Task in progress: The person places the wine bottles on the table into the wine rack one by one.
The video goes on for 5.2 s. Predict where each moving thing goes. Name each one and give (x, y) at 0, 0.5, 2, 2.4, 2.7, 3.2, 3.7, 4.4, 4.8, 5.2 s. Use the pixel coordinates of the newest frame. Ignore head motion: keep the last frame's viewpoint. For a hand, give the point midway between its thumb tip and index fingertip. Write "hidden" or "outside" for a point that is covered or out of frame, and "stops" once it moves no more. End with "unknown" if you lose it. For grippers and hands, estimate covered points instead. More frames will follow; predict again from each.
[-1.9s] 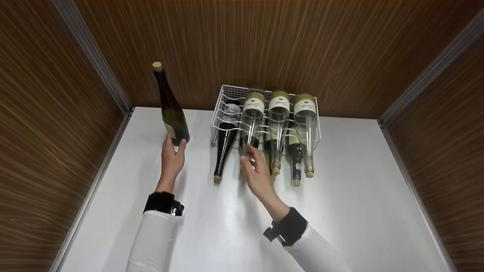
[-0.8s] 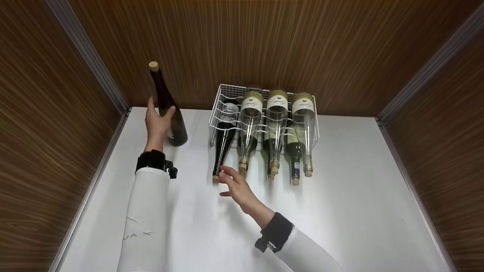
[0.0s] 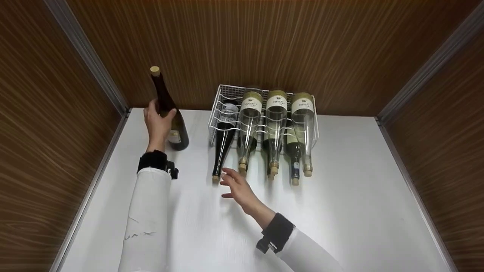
dark brown wine bottle with cork: (169, 116) (169, 123) (193, 154) (201, 162) (201, 166) (198, 165) (197, 158) (206, 142) (218, 135) (224, 133)
left hand: (171, 102) (171, 107) (213, 149) (221, 162) (224, 170) (224, 176) (224, 170) (210, 163) stops
right hand: (226, 170) (226, 171) (225, 166) (225, 167) (226, 177) (222, 193) (224, 196) (223, 188) (223, 181) (221, 176)

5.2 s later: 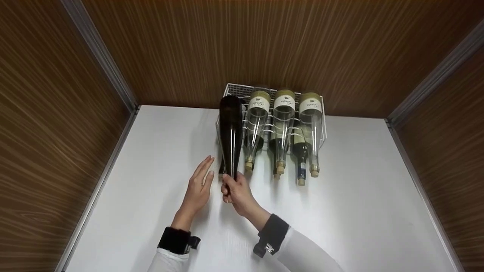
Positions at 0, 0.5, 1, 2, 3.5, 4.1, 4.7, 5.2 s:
dark brown wine bottle with cork: (231, 131) (231, 128) (229, 124) (232, 117) stops
left hand: (218, 162) (215, 164) (213, 165) (205, 165) stops
right hand: (228, 175) (225, 168) (219, 159) (222, 149) (226, 153) stops

